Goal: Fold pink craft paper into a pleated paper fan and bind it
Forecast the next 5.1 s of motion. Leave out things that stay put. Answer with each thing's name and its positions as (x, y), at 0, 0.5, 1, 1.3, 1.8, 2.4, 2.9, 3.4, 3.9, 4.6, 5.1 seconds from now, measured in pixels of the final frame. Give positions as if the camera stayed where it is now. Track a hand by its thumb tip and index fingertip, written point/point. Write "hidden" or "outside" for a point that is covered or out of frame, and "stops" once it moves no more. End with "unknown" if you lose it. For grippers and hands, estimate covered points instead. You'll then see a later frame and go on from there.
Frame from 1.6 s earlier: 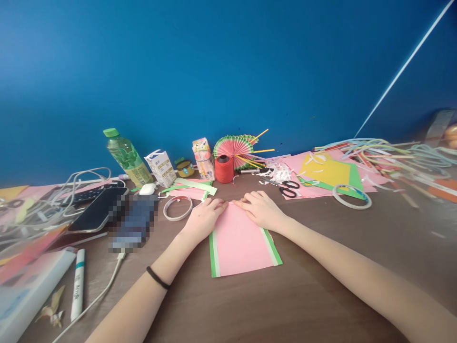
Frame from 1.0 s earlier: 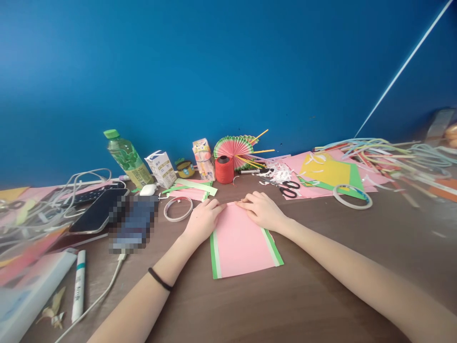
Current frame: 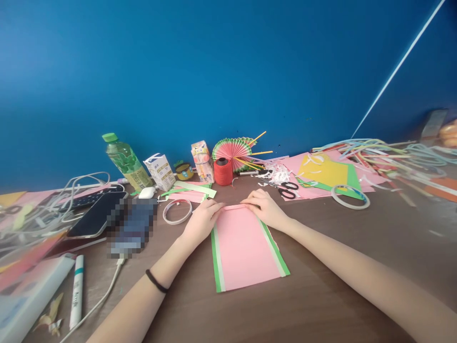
pink paper sheet with green borders: (245, 246) (238, 219) (231, 173) (226, 180) (228, 187) (231, 190) (230, 190) (230, 191) (229, 192) (232, 195) (234, 196)
left hand: (220, 210)/(225, 207) (210, 198)/(213, 199) (202, 194)/(207, 189) (209, 205)/(207, 210) (223, 218)/(223, 213) (226, 219)/(231, 215) (226, 220)/(231, 216) (226, 221)/(225, 219) (224, 217)/(225, 220) (224, 214)/(222, 220) (223, 216)/(217, 221)
right hand: (246, 204)/(242, 206) (251, 191)/(246, 193) (259, 182)/(252, 183) (252, 199)/(246, 198) (252, 211)/(247, 212) (250, 218)/(243, 220) (245, 220)/(240, 217) (245, 216)/(242, 217) (247, 213)/(248, 217) (248, 209)/(253, 212) (250, 211)/(256, 213)

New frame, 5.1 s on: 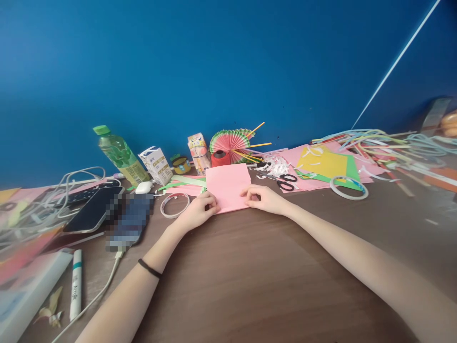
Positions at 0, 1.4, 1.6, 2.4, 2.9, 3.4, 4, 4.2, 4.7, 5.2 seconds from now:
pink paper sheet with green borders: (229, 188) (229, 188) (229, 188) (229, 187) (229, 187) (229, 187) (228, 187) (228, 186) (228, 183) (238, 202)
left hand: (219, 208)/(212, 214) (217, 210)/(214, 213) (217, 210)/(214, 213) (218, 210)/(233, 210) (217, 211)/(236, 212) (217, 211)/(232, 213) (221, 215)/(223, 210) (218, 210)/(221, 209) (214, 203)/(217, 201) (213, 194)/(216, 197)
right hand: (247, 203)/(252, 205) (250, 202)/(246, 204) (250, 203)/(245, 204) (249, 204)/(237, 207) (250, 204)/(238, 212) (251, 204)/(244, 209) (252, 202)/(245, 205) (249, 204)/(242, 204) (248, 196)/(241, 197) (251, 187)/(247, 187)

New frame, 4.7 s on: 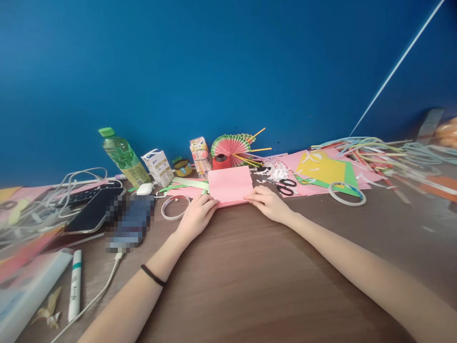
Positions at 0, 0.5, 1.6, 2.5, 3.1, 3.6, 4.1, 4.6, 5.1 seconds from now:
pink paper sheet with green borders: (231, 187) (240, 205) (241, 234) (240, 233) stops
left hand: (216, 206)/(219, 204) (216, 197)/(219, 201) (213, 202)/(216, 205) (213, 204)/(215, 205) (209, 202)/(215, 201) (210, 202)/(214, 204) (208, 204)/(210, 206) (207, 206)/(209, 211) (208, 207)/(210, 212)
right hand: (249, 200)/(243, 201) (253, 191)/(249, 192) (249, 198)/(244, 198) (248, 197)/(243, 200) (249, 195)/(243, 196) (250, 197)/(246, 200) (251, 198)/(251, 202) (254, 200)/(252, 206) (253, 203)/(252, 208)

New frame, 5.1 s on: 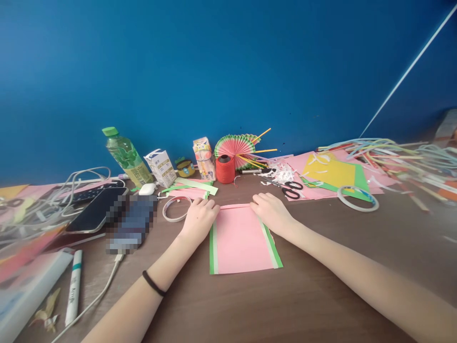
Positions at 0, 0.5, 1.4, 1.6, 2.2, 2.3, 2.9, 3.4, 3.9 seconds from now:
pink paper sheet with green borders: (241, 238) (240, 240) (241, 237) (241, 238) (241, 238) (241, 238) (237, 240) (237, 241) (239, 229)
left hand: (210, 210)/(212, 216) (215, 213)/(217, 214) (221, 216)/(228, 206) (221, 216)/(228, 206) (226, 216)/(230, 207) (225, 215)/(229, 207) (221, 215)/(223, 210) (218, 205)/(222, 204) (212, 199)/(217, 200)
right hand: (258, 207)/(257, 212) (259, 211)/(255, 213) (253, 210)/(245, 205) (254, 210)/(245, 204) (254, 211)/(244, 204) (254, 211)/(245, 204) (251, 205)/(246, 206) (251, 204)/(249, 201) (258, 194)/(250, 193)

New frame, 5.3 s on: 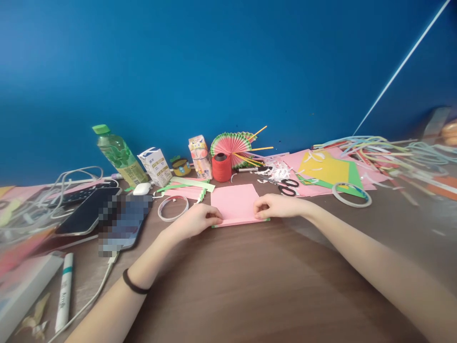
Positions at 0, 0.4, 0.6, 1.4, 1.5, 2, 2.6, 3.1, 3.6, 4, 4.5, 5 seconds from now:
left hand: (221, 221)/(221, 225) (222, 224)/(220, 228) (222, 226)/(219, 228) (222, 226)/(219, 228) (222, 226)/(219, 228) (221, 226)/(227, 225) (224, 226)/(240, 229) (226, 226)/(240, 227) (226, 226)/(240, 228) (227, 225)/(241, 227) (222, 227)/(222, 226) (220, 226)/(221, 224)
right hand: (258, 217)/(262, 220) (258, 222)/(262, 222) (257, 222)/(261, 221) (257, 224)/(262, 220) (257, 224)/(262, 221) (257, 224)/(261, 220) (256, 223)/(241, 222) (266, 220)/(252, 226) (265, 224)/(253, 225) (266, 225)/(264, 223) (264, 226)/(265, 225) (264, 222)/(263, 220)

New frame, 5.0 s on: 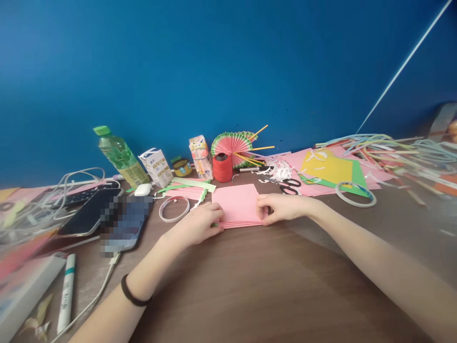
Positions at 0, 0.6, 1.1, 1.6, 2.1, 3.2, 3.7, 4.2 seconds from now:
pink paper sheet with green borders: (238, 206) (237, 196) (241, 235) (241, 242) (239, 242) stops
left hand: (221, 227)/(221, 225) (214, 196)/(218, 199) (213, 201)/(215, 206) (207, 212)/(212, 215) (205, 211)/(208, 215) (199, 213)/(205, 220) (211, 224)/(222, 211) (215, 224)/(223, 212)
right hand: (266, 223)/(265, 221) (261, 188)/(255, 193) (253, 196)/(249, 196) (254, 204)/(248, 209) (255, 204)/(251, 210) (264, 214)/(253, 217) (253, 220)/(237, 208) (252, 222)/(239, 209)

